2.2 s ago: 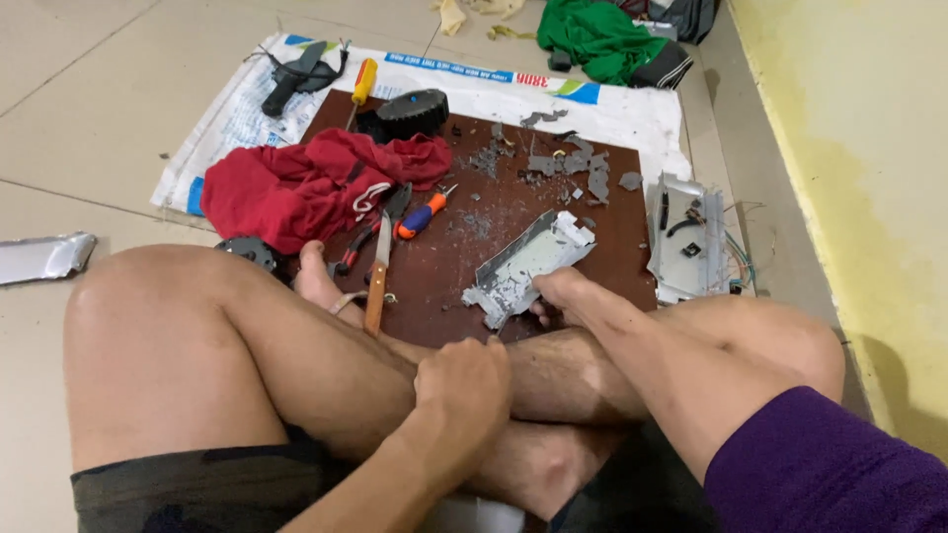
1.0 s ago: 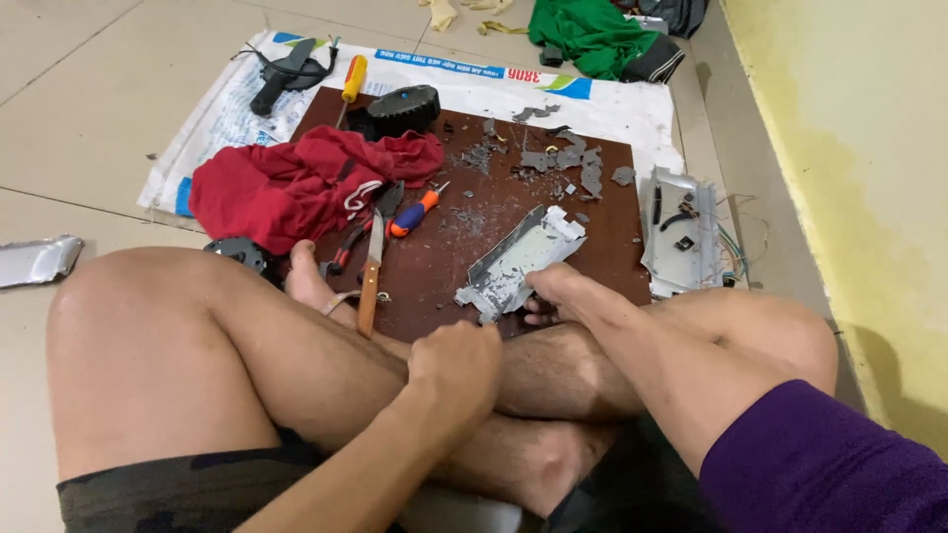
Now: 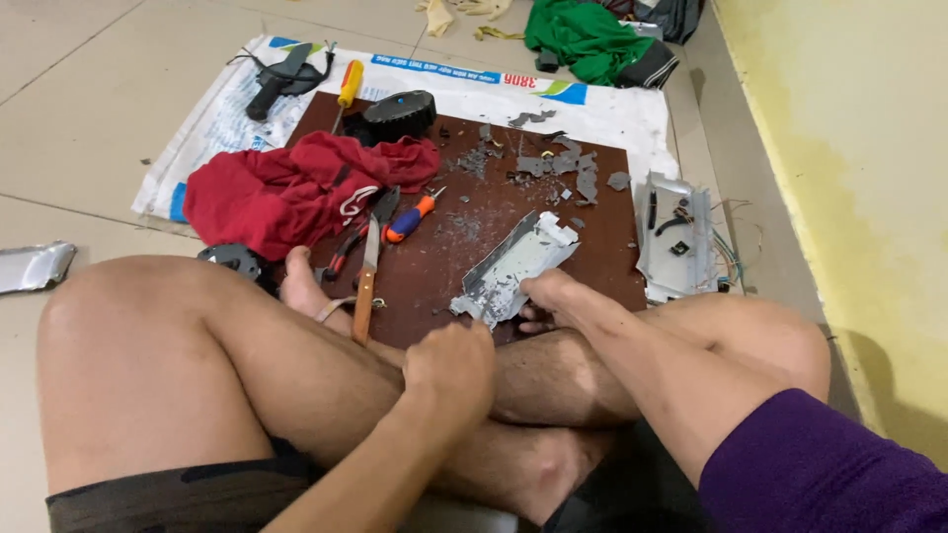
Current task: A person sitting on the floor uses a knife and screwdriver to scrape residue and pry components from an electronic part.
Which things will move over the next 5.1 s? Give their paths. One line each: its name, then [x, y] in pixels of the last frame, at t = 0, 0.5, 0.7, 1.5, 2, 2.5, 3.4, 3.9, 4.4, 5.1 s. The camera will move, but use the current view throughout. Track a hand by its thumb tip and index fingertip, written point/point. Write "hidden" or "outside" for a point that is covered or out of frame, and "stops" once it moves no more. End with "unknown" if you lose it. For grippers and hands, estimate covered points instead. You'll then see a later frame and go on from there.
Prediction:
silver metal casing: [515, 268] [517, 269] [518, 271] [517, 274] [518, 271] [515, 270] [521, 268] [533, 267] [517, 255] [485, 240]
thin metal screwdriver: [471, 320] [460, 316] [459, 316] [467, 316] [472, 315] [466, 316] [477, 340] [488, 333] [479, 318] [471, 293]
left hand: [468, 350]/[471, 340] [459, 344]/[464, 346] [454, 340]/[459, 341] [451, 336]/[450, 347] [448, 340]/[453, 347] [437, 337]/[439, 367] [449, 377]/[461, 356] [461, 354]/[465, 347] [447, 340]/[456, 341] [449, 316]/[456, 321]
right hand: [525, 291]/[528, 300] [525, 292]/[528, 302] [525, 292]/[528, 302] [525, 293]/[529, 303] [527, 291]/[529, 302] [525, 292]/[530, 303] [527, 292]/[539, 292] [536, 294]/[548, 296] [525, 268]/[546, 269] [524, 273]/[554, 254]

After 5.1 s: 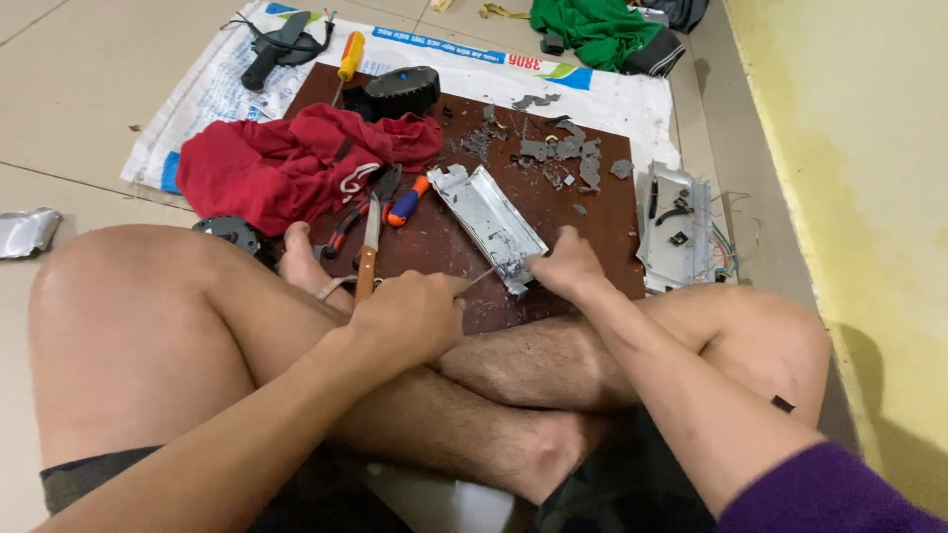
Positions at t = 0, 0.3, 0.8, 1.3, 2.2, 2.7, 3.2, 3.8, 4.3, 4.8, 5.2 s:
thin metal screwdriver: [477, 280] [504, 266] [520, 267] [534, 269] [532, 265] [516, 282] [515, 280] [517, 276] [518, 277] stops
left hand: [454, 303]/[460, 308] [479, 280]/[474, 286] [503, 302]/[503, 316] [527, 304]/[525, 309] [537, 306]/[538, 307] [508, 329]/[501, 319] [512, 312]/[499, 314] [511, 316]/[503, 324] [507, 298]/[497, 314] [507, 304]/[504, 318] [507, 312]/[503, 315]
right hand: [529, 261]/[558, 242] [502, 282]/[551, 250] [527, 279]/[549, 239] [548, 281]/[566, 240] [543, 279]/[558, 244] [527, 296]/[546, 250] [524, 297]/[546, 248] [530, 294]/[546, 244] [528, 298]/[548, 243] [529, 300]/[550, 244] [535, 293]/[547, 238]

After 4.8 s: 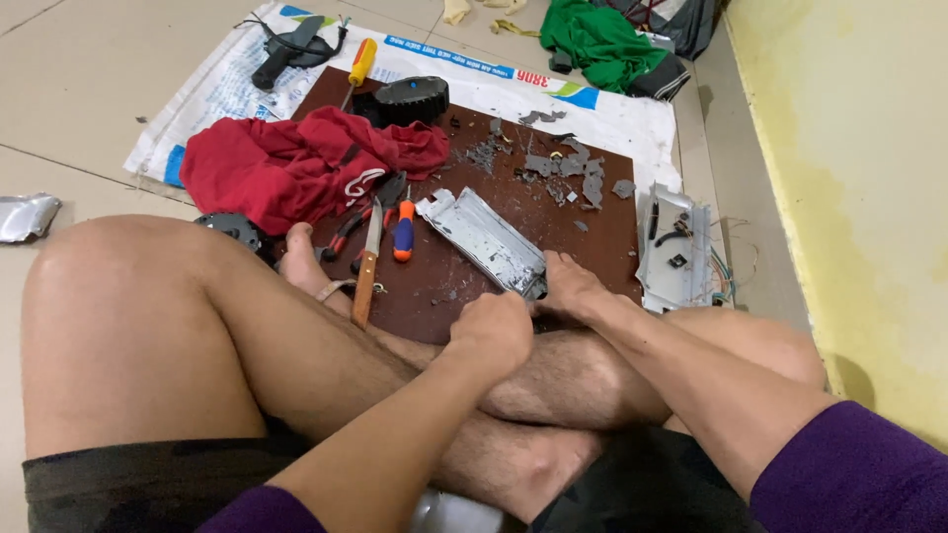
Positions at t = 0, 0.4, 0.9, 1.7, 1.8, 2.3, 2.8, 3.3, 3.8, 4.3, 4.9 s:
silver metal casing: [483, 241] [482, 239] [481, 240] [475, 242] [475, 241] [477, 251] [501, 260] [505, 266] [513, 268] [498, 261] [505, 265]
thin metal screwdriver: [526, 289] [526, 293] [516, 295] [494, 297] [494, 296] [491, 309] [490, 332] [492, 339] [500, 339] [491, 338] [504, 330]
left hand: [510, 314]/[505, 328] [509, 323]/[505, 325] [499, 318]/[503, 320] [477, 331]/[483, 325] [476, 331]/[481, 324] [461, 346]/[462, 351] [471, 366]/[471, 372] [454, 377]/[455, 384] [475, 364]/[465, 371] [472, 397]/[468, 391] [504, 364]/[509, 376]
right hand: [528, 311]/[551, 256] [534, 304]/[548, 250] [518, 301]/[545, 257] [514, 287]/[528, 268] [516, 281]/[525, 269] [514, 290]/[520, 269] [515, 275]/[528, 299] [517, 295]/[527, 318] [524, 302]/[521, 326] [509, 295]/[509, 319] [507, 304]/[524, 327]

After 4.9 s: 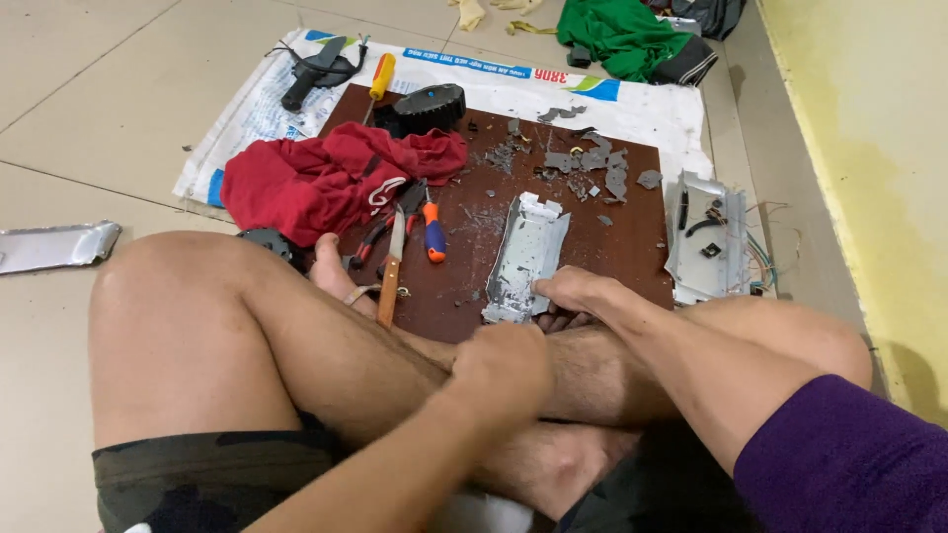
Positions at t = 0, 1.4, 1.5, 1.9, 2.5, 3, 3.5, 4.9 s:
left hand: [526, 350]/[531, 362] [497, 365]/[486, 361] [493, 365]/[488, 364] [500, 366]/[487, 369] [507, 354]/[506, 364] [511, 356]/[513, 353] [504, 374]/[497, 374] [519, 346]/[515, 347]

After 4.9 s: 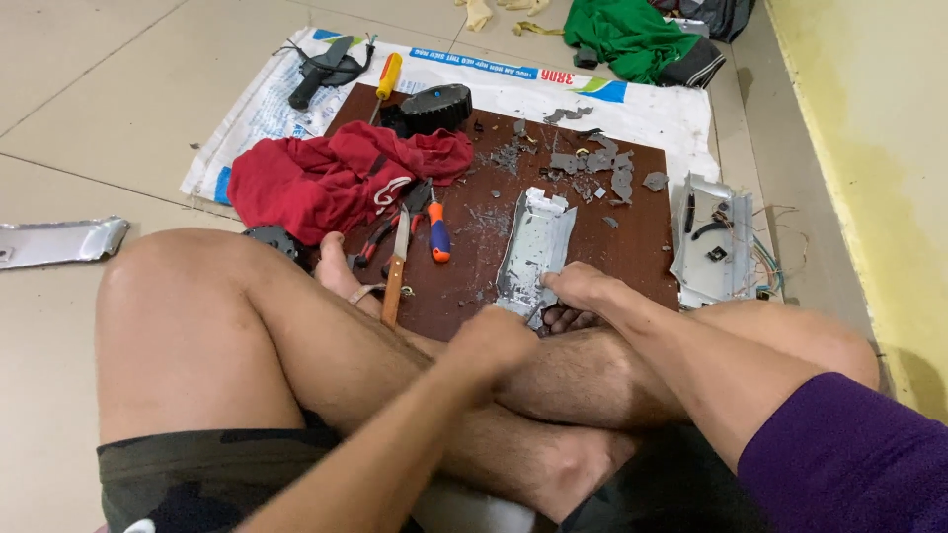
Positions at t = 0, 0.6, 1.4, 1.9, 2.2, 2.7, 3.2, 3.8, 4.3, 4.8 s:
silver metal casing: [536, 255] [536, 247] [538, 254] [558, 235] [557, 237] [548, 227] [542, 229] [549, 232] [549, 234] [550, 243]
thin metal screwdriver: [530, 312] [522, 318] [506, 316] [524, 301] [527, 297] [530, 296] [527, 300] [541, 294] [530, 302] [531, 296]
left hand: [520, 344]/[516, 345] [497, 360]/[507, 337] [492, 361]/[492, 319] [504, 356]/[508, 321] [505, 337]/[513, 317] [514, 338]/[518, 331] [517, 351]/[512, 331] [535, 333]/[529, 332] [523, 326]/[527, 325] [523, 325]/[524, 322]
right hand: [535, 282]/[555, 309] [529, 282]/[549, 304] [548, 275]/[548, 312] [561, 275]/[582, 259] [568, 270]/[581, 264] [551, 273]/[567, 254] [545, 278]/[549, 272] [558, 282]/[560, 275] [553, 286]/[555, 271] [554, 293]/[564, 277]

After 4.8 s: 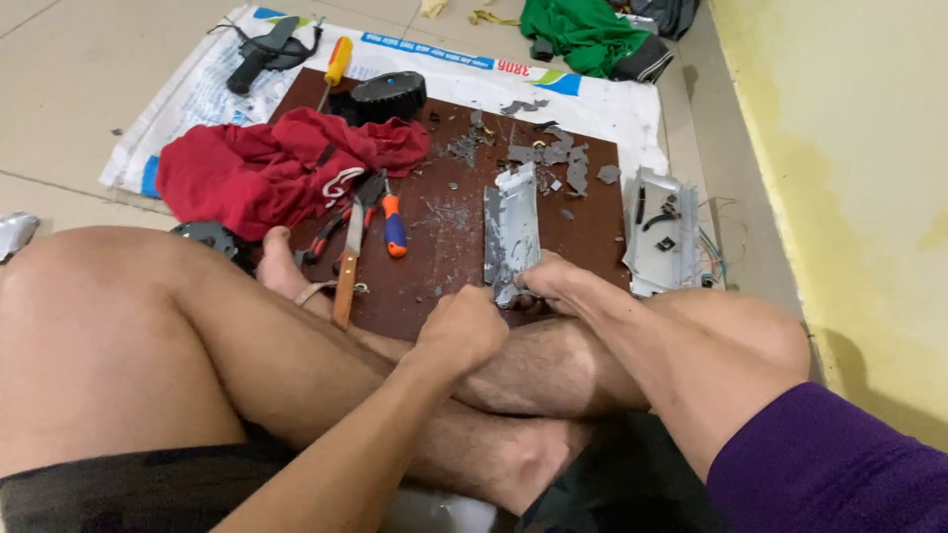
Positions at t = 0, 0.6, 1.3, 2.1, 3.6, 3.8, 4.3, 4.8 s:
silver metal casing: [512, 232] [512, 220] [521, 223] [513, 216] [513, 222] [518, 221] [530, 235] [501, 255]
thin metal screwdriver: [495, 289] [496, 284] [505, 293] [504, 268] [499, 292] [499, 293] [483, 299] [451, 293]
left hand: [487, 320]/[489, 315] [488, 310]/[493, 307] [498, 300]/[509, 301] [497, 297]/[493, 291] [499, 337]/[494, 321] [492, 334]/[496, 328] [472, 332]/[476, 323] [441, 332]/[441, 330]
right hand: [518, 283]/[527, 266] [517, 271]/[525, 256] [523, 272]/[529, 255] [519, 269]/[520, 259] [514, 268]/[522, 270] [516, 265]/[524, 267] [545, 248]/[553, 256] [490, 308]/[490, 209]

